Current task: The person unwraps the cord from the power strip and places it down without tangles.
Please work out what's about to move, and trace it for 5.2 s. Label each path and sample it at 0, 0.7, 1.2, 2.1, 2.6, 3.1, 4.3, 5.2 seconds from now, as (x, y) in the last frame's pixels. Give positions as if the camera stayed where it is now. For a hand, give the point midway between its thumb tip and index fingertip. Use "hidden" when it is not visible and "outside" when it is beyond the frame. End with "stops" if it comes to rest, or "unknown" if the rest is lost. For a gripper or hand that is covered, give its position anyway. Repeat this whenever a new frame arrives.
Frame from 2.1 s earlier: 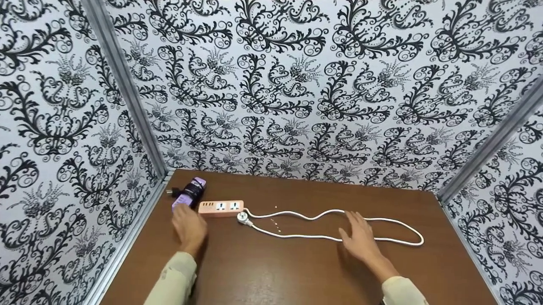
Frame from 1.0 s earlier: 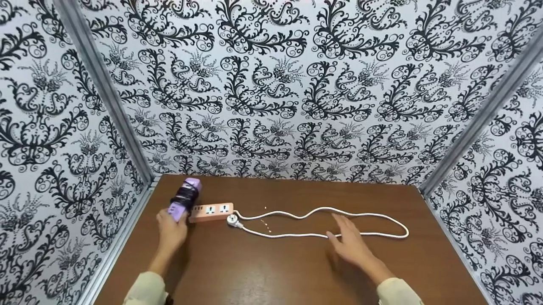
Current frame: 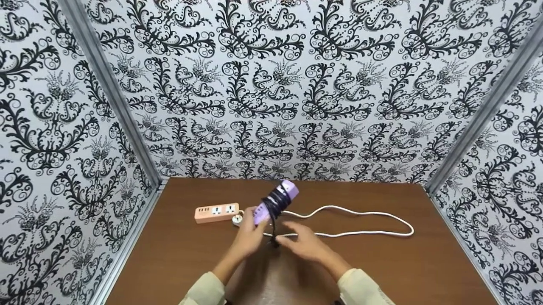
purple power strip with black cord: (276, 202) (275, 204) (275, 210) (260, 215) (254, 212) (260, 214) (275, 217) (269, 218)
left hand: (266, 216) (265, 217) (265, 222) (251, 227) (245, 224) (251, 225) (266, 227) (260, 229)
right hand: (281, 233) (296, 229) (304, 214) (329, 237) (332, 254) (328, 250) (287, 235) (311, 219)

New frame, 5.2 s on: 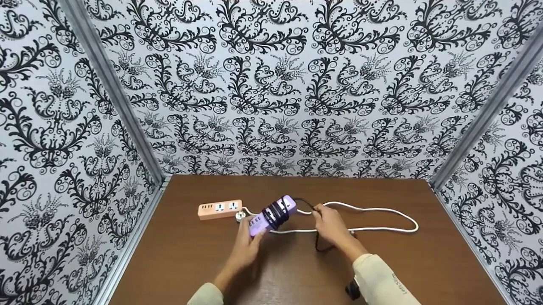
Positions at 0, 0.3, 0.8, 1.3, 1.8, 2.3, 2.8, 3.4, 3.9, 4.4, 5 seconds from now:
purple power strip with black cord: (272, 215) (261, 211) (259, 211) (274, 211) (277, 211) (275, 222) (273, 220) (250, 212) (256, 215) (265, 215) (271, 226)
left hand: (263, 226) (253, 223) (250, 223) (264, 224) (270, 227) (271, 234) (268, 231) (248, 225) (254, 228) (262, 229) (266, 238)
right hand: (315, 215) (318, 228) (314, 232) (291, 224) (289, 223) (295, 218) (309, 212) (320, 236) (313, 232) (280, 238) (282, 234)

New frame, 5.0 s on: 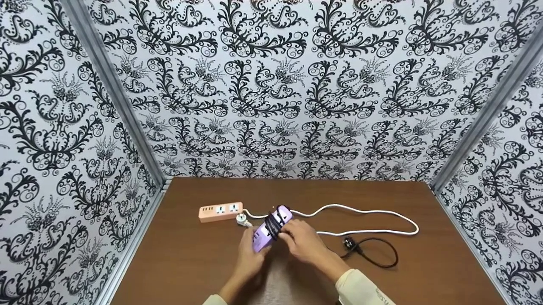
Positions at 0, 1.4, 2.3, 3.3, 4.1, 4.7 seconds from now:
purple power strip with black cord: (271, 228) (249, 219) (256, 222) (267, 228) (266, 229) (243, 218)
left hand: (267, 241) (247, 233) (254, 236) (264, 241) (261, 242) (242, 233)
right hand: (283, 236) (324, 248) (289, 244) (278, 239) (301, 220) (321, 244)

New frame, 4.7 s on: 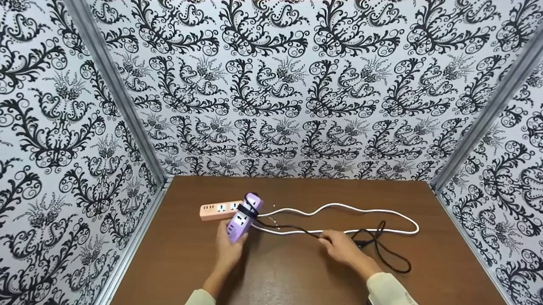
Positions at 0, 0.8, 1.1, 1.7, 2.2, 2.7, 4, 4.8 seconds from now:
purple power strip with black cord: (243, 217) (251, 221) (256, 221) (268, 219) (266, 222) (266, 223) (241, 220) (259, 212)
left hand: (243, 232) (250, 235) (255, 235) (265, 234) (263, 235) (263, 236) (238, 234) (258, 227)
right hand: (321, 243) (316, 241) (304, 236) (282, 242) (284, 233) (292, 221) (330, 236) (312, 234)

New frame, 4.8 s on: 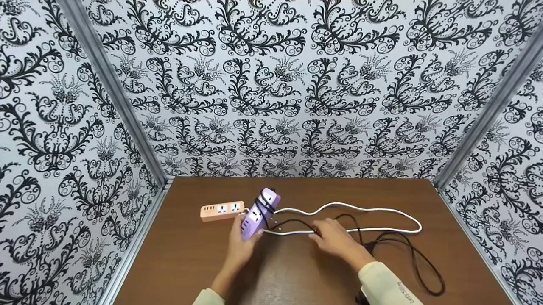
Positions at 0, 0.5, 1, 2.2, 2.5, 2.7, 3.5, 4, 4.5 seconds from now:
purple power strip with black cord: (260, 213) (269, 215) (268, 217) (257, 223) (243, 219) (240, 219) (255, 222) (263, 220) (267, 225)
left hand: (259, 228) (267, 230) (266, 231) (255, 236) (242, 232) (239, 233) (253, 236) (261, 234) (262, 239)
right hand: (313, 234) (282, 235) (281, 238) (307, 229) (319, 236) (325, 239) (314, 236) (287, 234) (290, 235)

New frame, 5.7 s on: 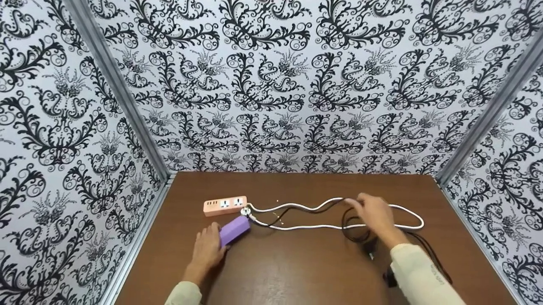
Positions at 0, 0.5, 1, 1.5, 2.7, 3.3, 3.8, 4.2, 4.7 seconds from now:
left hand: (225, 240) (232, 237) (267, 244) (347, 285) (342, 273) (286, 269) (256, 262) (244, 258) (238, 249)
right hand: (353, 207) (361, 217) (349, 222) (350, 222) (364, 240) (392, 245) (416, 241) unknown

